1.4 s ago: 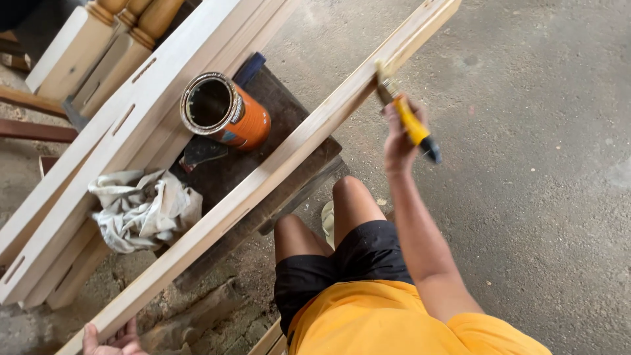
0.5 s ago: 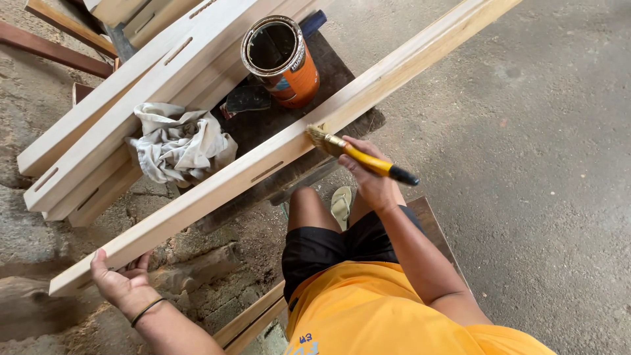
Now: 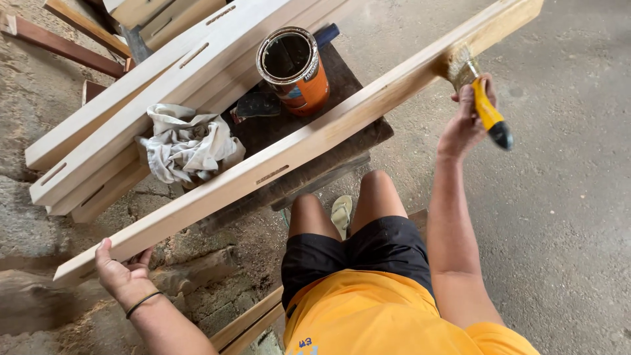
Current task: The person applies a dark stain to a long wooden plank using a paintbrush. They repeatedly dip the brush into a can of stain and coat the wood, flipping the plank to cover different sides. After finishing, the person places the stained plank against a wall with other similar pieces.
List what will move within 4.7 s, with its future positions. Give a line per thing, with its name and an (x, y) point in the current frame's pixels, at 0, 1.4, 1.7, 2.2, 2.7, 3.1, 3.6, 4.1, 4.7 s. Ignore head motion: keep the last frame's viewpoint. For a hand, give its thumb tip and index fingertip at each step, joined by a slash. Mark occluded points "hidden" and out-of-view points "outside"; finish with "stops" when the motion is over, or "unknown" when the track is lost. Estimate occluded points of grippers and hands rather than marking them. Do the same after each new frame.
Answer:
long slotted wooden plank: (281, 160) (275, 158) (278, 157) (278, 156) (272, 159) (243, 176) (261, 173) (273, 163) (284, 166)
yellow-handled paintbrush: (479, 97) (486, 96) (431, 125) (303, 192) (340, 137) (236, 185) (325, 138) (261, 224) (374, 159)
left hand: (107, 240)/(110, 246) (109, 221)/(111, 232) (108, 227)/(114, 234) (104, 232)/(112, 237) (99, 238)/(110, 239) (96, 243)/(110, 244) (92, 251)/(109, 248) (103, 247)/(116, 254) (108, 263)/(115, 270)
right hand: (471, 89)/(487, 78) (472, 90)/(479, 75) (418, 119)/(419, 114) (293, 200)/(279, 189) (337, 146)/(326, 138) (233, 196)/(219, 191) (323, 147)/(310, 139) (253, 228)/(240, 216) (359, 152)/(370, 146)

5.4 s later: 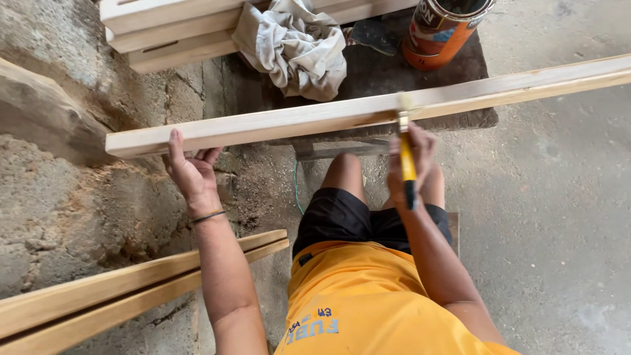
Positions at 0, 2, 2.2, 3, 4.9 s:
long slotted wooden plank: (370, 111) (382, 102) (382, 109) (397, 124) (397, 124)
yellow-handled paintbrush: (406, 153) outside outside outside hidden
left hand: (172, 130)/(168, 135) (99, 148)/(137, 135) (98, 142)/(130, 154) (479, 32)/outside (492, 29)/outside
right hand: (392, 138)/(412, 125) (351, 34)/(339, 19) unknown

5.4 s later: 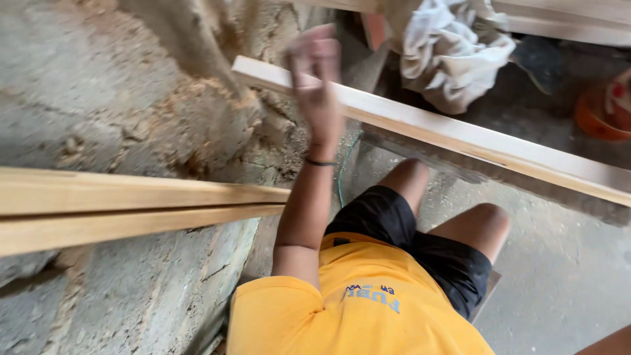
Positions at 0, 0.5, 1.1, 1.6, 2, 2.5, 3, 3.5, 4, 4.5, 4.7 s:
long slotted wooden plank: (483, 145) (487, 138) (503, 130) (501, 127) (495, 126) (496, 125) (487, 120) (493, 121) (500, 125) (507, 127) (509, 129)
yellow-handled paintbrush: hidden (605, 217) (450, 191) (606, 251) (445, 187) outside (550, 236) (495, 222) (449, 197) (481, 202) (470, 216)
left hand: (323, 47)/(322, 34) (231, 69)/(263, 49) (220, 65)/(249, 56) (223, 73)/(258, 54) (221, 77)/(262, 54) (224, 76)/(261, 52) (229, 74)/(258, 51) (225, 67)/(259, 46) (219, 67)/(254, 45) (219, 61)/(248, 49) (220, 62)/(248, 49)

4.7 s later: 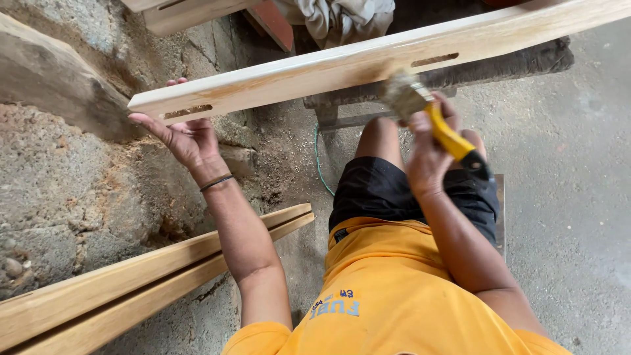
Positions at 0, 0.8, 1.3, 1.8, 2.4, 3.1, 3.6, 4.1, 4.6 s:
long slotted wooden plank: (432, 49) (423, 52) (426, 53) (426, 49) (413, 55) (408, 65) (408, 65) (426, 46) (276, 84)
yellow-handled paintbrush: (439, 126) (627, 43) (599, 69) outside outside outside outside (454, 88) (279, 86)
left hand: (136, 116)/(158, 93) (154, 107)/(172, 80) (158, 103)/(177, 77) (152, 97)/(179, 72) (172, 91)/(182, 69) (179, 104)/(186, 81) (169, 109)/(179, 79) (142, 109)/(167, 72) (140, 123)/(154, 86)
right hand: (420, 112)/(437, 94) (611, 32)/outside (593, 53)/(600, 46) outside outside outside outside (428, 90)/(425, 70) (288, 100)/(284, 92)

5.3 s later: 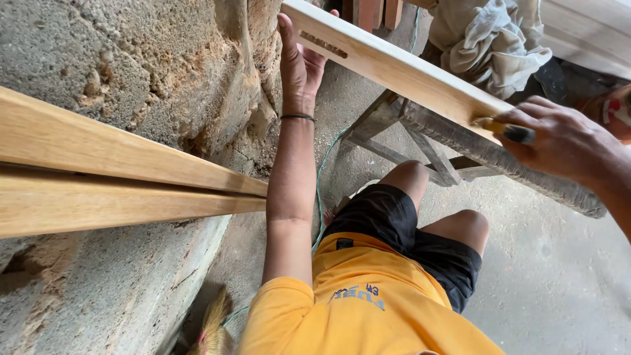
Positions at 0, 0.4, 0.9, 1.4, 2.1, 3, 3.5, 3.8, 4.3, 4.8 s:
long slotted wooden plank: (468, 106) (449, 113) (419, 82) (356, 46) (419, 86) (544, 134) (529, 136) (538, 136) (525, 134) (537, 132)
yellow-handled paintbrush: (503, 129) (366, 50) (437, 103) (357, 75) (433, 118) (372, 83) (522, 167) (445, 132) (536, 194) (479, 193)
left hand: (280, 26)/(304, 4) (278, 24)/(303, 1) (278, 23)/(300, 1) (276, 27)/(298, 3) (278, 29)/(297, 6) (277, 32)/(302, 5) (276, 35)/(285, 5) (277, 32)/(304, 5) (280, 27)/(286, 6) (283, 19)/outside
right hand: (494, 137)/(481, 119) (364, 58)/(356, 42) (429, 113)/(423, 95) (356, 85)/(347, 67) (437, 133)/(422, 112) (382, 91)/(366, 80) (531, 171)/(513, 154) (455, 144)/(438, 121) (547, 193)/(524, 169) (471, 189)/(475, 175)

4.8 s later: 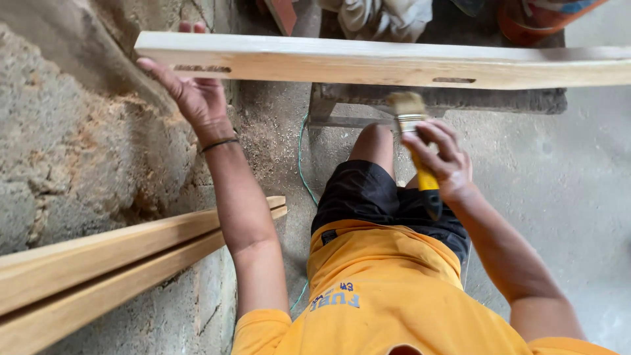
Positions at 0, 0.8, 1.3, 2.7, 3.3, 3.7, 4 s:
long slotted wooden plank: (454, 68) (455, 65) (452, 66) (305, 103) (305, 98) (342, 95) (175, 52)
yellow-handled paintbrush: (419, 153) (457, 145) (465, 146) (136, 129) (123, 112) (162, 144) (149, 134)
left hand: (143, 68)/(171, 24) (147, 60)/(162, 26) (144, 65)/(171, 24) (138, 83)/(147, 58) (150, 82)/(154, 59) (176, 77)/(179, 63) (147, 89)/(171, 71)
right hand: (412, 151)/(408, 137) (449, 133)/(456, 120) (451, 135)/(456, 121) (137, 125)/(95, 122) (130, 114)/(125, 100) (154, 129)/(123, 137) (152, 127)/(121, 131)

